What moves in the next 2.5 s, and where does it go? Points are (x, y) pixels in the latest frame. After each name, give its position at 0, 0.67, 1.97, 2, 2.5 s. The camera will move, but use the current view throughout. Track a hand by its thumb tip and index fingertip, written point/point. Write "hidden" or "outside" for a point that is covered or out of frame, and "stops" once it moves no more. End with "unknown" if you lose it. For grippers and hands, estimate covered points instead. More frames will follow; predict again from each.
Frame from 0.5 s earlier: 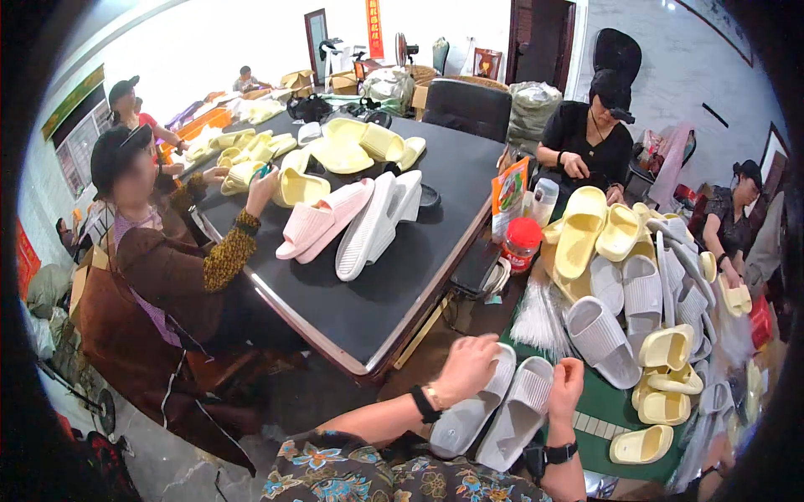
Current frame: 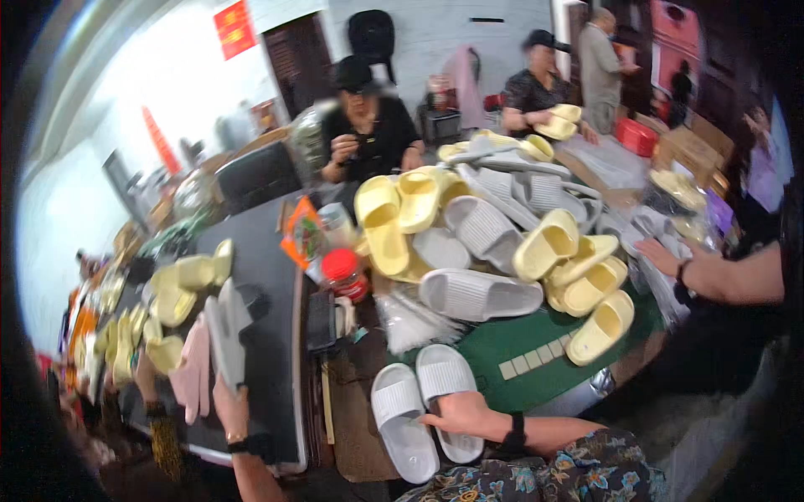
pair of grey slippers: (427, 412) (556, 250) (555, 264) stops
pair of light grey slippers: (227, 336) (341, 360) (418, 399) (418, 399) (428, 412)
left hand: (244, 390)/(221, 375) (313, 404)/(312, 391) (380, 362)/(355, 330) (382, 366)/(354, 333) (375, 429)/(375, 398)
right hand: (422, 419)/(449, 414) (580, 252)/(583, 245) (489, 344)/(485, 322) (488, 351)/(484, 327) (479, 408)/(480, 383)

